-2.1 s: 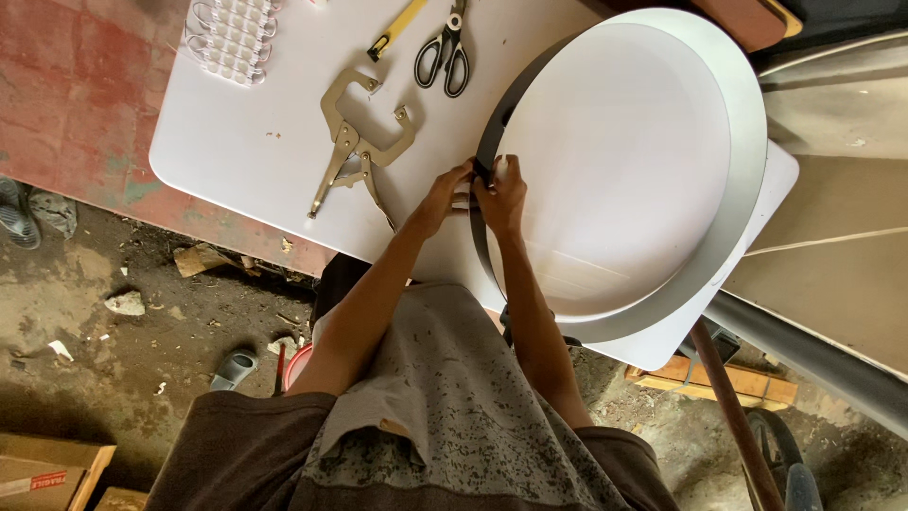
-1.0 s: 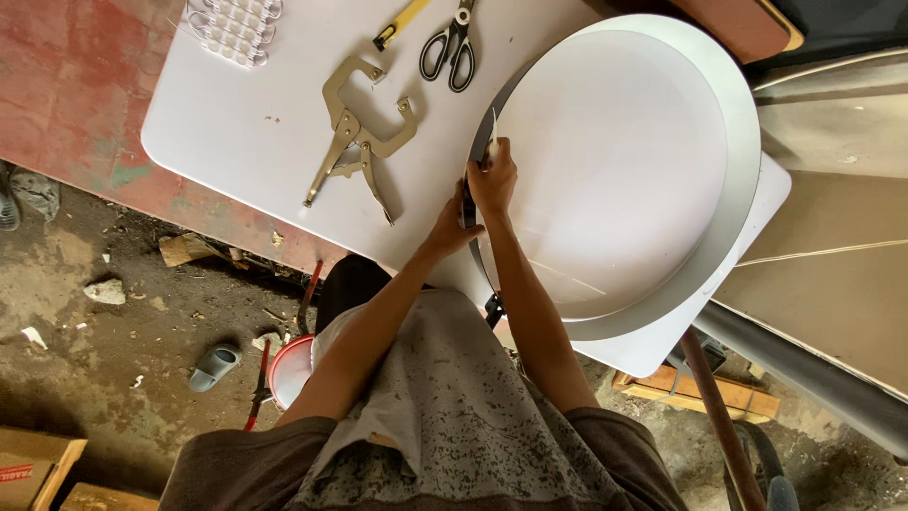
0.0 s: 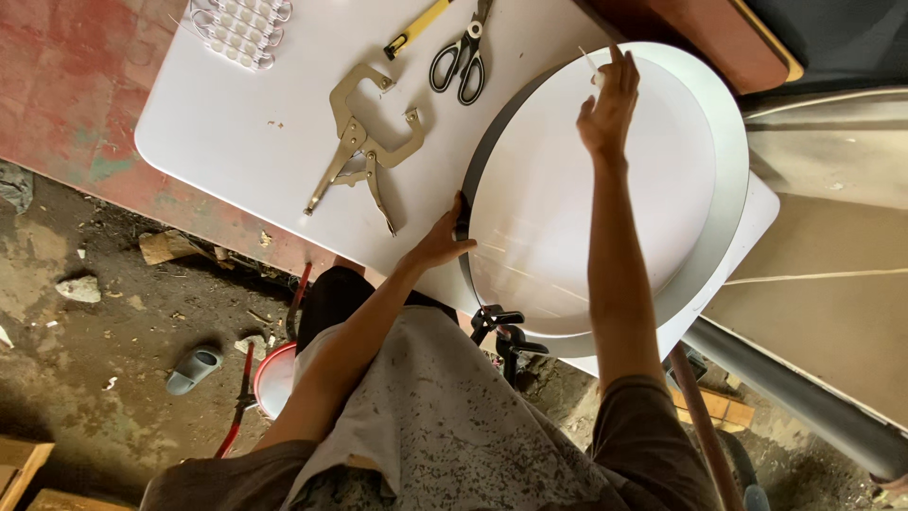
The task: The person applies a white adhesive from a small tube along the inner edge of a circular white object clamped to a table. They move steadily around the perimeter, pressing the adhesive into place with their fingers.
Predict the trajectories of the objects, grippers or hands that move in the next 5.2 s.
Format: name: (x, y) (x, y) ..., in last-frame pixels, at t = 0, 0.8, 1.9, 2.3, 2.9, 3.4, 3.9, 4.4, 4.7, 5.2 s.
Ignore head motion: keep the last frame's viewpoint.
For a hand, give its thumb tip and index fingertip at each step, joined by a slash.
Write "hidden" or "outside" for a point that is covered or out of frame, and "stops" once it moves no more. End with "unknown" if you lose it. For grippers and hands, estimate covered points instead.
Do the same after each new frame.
small white glue tube with thin nozzle: (596, 75) (497, 160) (510, 175) (510, 181) (485, 220) (488, 220) (486, 219) stops
left hand: (474, 243)/(458, 189) (477, 238)/(466, 198) (491, 187)/(485, 168) (485, 199)/(485, 163) (493, 198)/(476, 160) (496, 201)/(472, 163) (493, 196)/(473, 161) (488, 193)/(479, 159) (491, 183)/(482, 166) (489, 185)/(481, 164)
right hand: (596, 99)/(598, 71) (463, 173)/(489, 165) (487, 183)/(502, 181) (487, 183)/(501, 182) (465, 222)/(476, 225) (471, 212)/(476, 221) stops

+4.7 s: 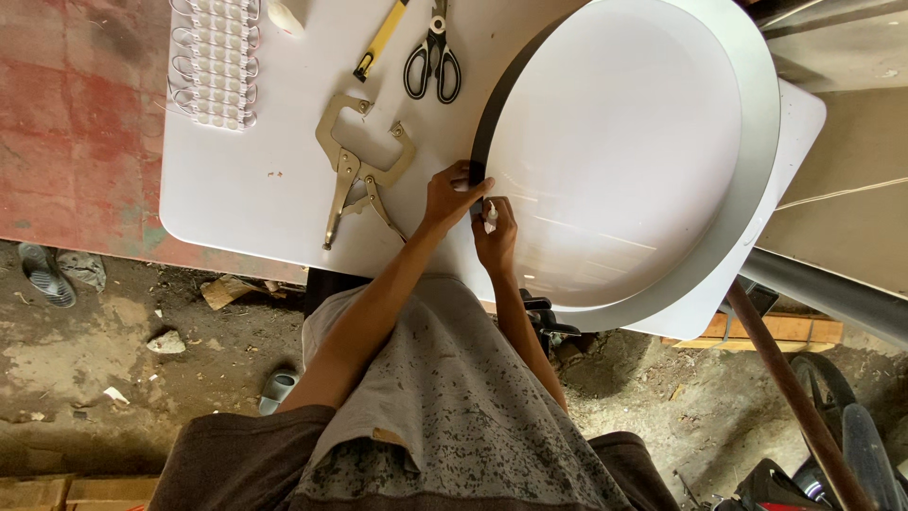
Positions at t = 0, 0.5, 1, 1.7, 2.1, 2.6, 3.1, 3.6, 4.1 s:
round white light box with metal rim: (626, 159) (628, 158) (631, 158) (631, 159) (633, 157) (634, 158) (638, 158) (638, 157) (644, 163)
small white glue tube with thin nozzle: (491, 216) (491, 213) (493, 216) (494, 215) (485, 205) (485, 206) (499, 215) (570, 227) (597, 208)
right hand: (477, 213)/(484, 217) (478, 214)/(485, 219) (477, 214)/(486, 219) (470, 220)/(483, 209) (475, 224)/(483, 201) (479, 226)/(483, 205) (473, 228)/(493, 208) (564, 238)/(557, 223) (597, 210)/(597, 200)

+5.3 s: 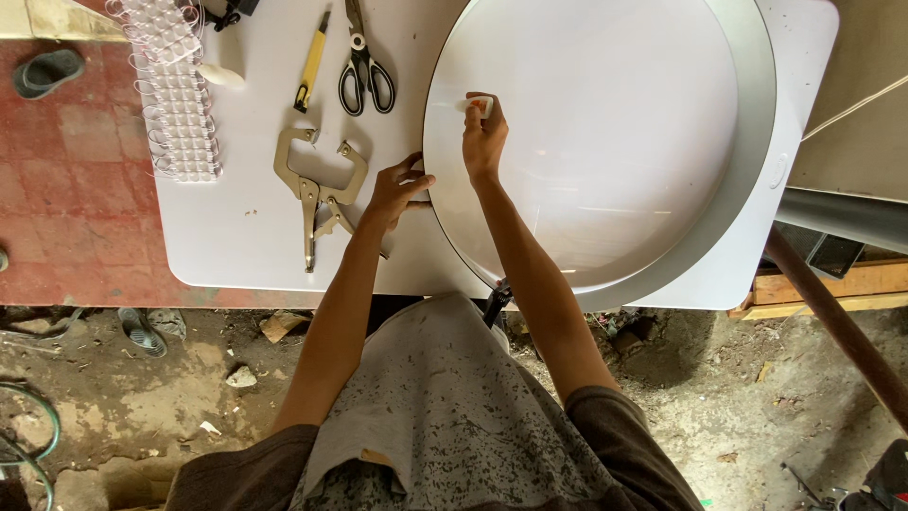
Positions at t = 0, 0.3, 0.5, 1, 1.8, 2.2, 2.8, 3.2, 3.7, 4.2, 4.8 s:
round white light box with metal rim: (600, 128) (599, 127) (600, 127) (600, 126) (574, 129) (571, 128) (571, 128) (571, 131) (573, 132) (576, 132) (571, 125)
small white glue tube with thin nozzle: (482, 106) (474, 104) (474, 106) (482, 101) (569, 225) (570, 228) (576, 219) (458, 215) (448, 215) (446, 214) (437, 199)
right hand: (474, 109)/(466, 99) (469, 109)/(460, 102) (468, 110)/(460, 102) (479, 110)/(469, 96) (562, 233)/(574, 222) (560, 235)/(577, 223) (561, 223)/(580, 207) (436, 224)/(453, 215) (439, 225)/(444, 210) (439, 224)/(443, 210) (439, 219)/(438, 206)

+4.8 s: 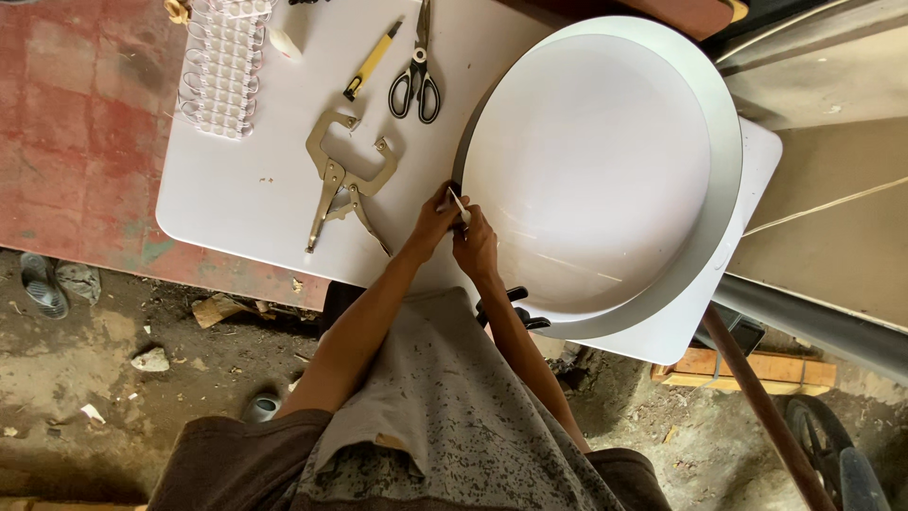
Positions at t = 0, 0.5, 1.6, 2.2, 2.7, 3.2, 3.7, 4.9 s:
round white light box with metal rim: (597, 177) (588, 187) (579, 213) (573, 210) (575, 219) (573, 217) (581, 214) (578, 209)
small white glue tube with thin nozzle: (463, 212) (531, 90) (537, 94) (475, 154) (479, 178) (481, 181) (480, 193) (479, 168)
left hand: (475, 193)/(454, 182) (483, 244)/(453, 204) (455, 209)/(451, 169) (460, 211)/(458, 175) (472, 221)/(468, 194) (469, 251)/(453, 206) (465, 236)/(449, 192) (471, 215)/(454, 189)
right hand: (459, 230)/(462, 218) (529, 114)/(529, 88) (536, 105)/(540, 76) (474, 161)/(470, 146) (447, 193)/(467, 189) (461, 199)/(472, 188) (464, 211)/(483, 190) (461, 186)/(469, 175)

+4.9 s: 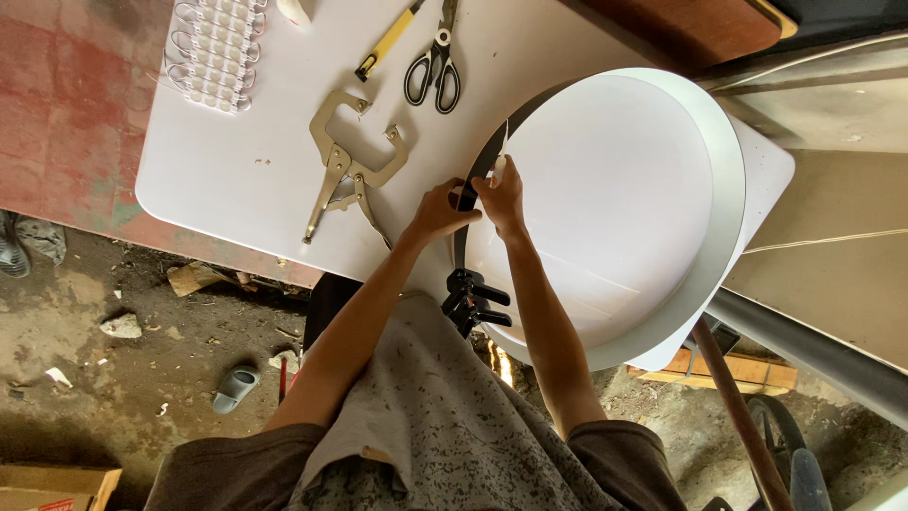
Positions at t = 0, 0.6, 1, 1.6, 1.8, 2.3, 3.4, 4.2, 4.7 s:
small white glue tube with thin nozzle: (499, 165) (506, 165) (505, 163) (512, 153) (516, 154) (512, 154) (489, 211) (478, 208) (504, 221)
left hand: (486, 214)/(468, 182) (491, 204)/(469, 168) (495, 195)/(488, 143) (507, 182)/(493, 144) (511, 179)/(496, 136) (502, 192)/(487, 148) (492, 198)/(482, 160) (497, 200)/(485, 160) (489, 200)/(481, 162)
right hand: (478, 182)/(487, 171) (484, 182)/(503, 160) (484, 179)/(505, 158) (488, 167)/(498, 161) (492, 163)/(502, 160) (487, 163)/(496, 160) (452, 229)/(477, 211) (460, 232)/(463, 195) (483, 227)/(489, 214)

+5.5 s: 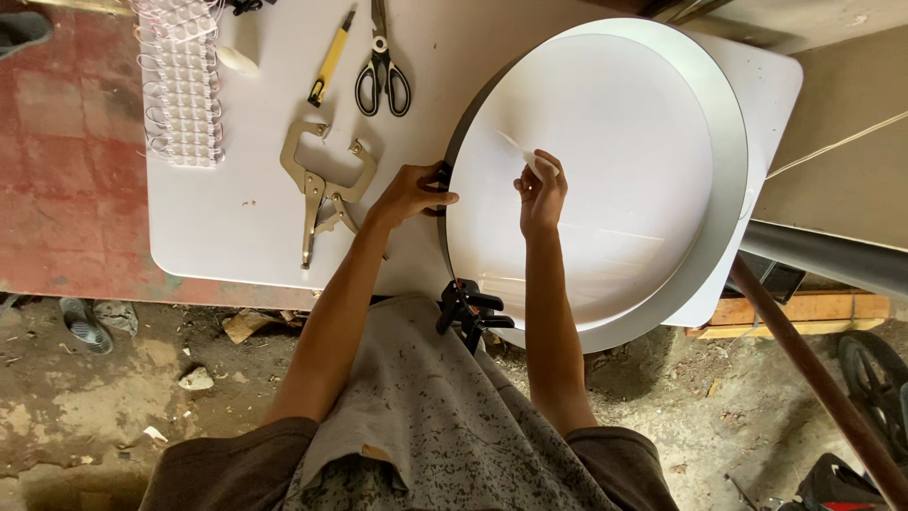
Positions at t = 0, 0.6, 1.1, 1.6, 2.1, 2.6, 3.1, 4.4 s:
round white light box with metal rim: (593, 186) (604, 187) (611, 192) (611, 192) (613, 191) (612, 193) (609, 188) (585, 190)
small white glue tube with thin nozzle: (532, 160) (525, 146) (517, 139) (519, 143) (512, 137) (507, 139) (525, 149) (511, 117)
right hand: (536, 161)/(535, 154) (520, 144)/(519, 133) (512, 139)/(510, 128) (514, 142)/(510, 133) (504, 137)/(504, 125) (501, 140)/(500, 127) (520, 148)/(522, 134) (464, 124)/(503, 121)

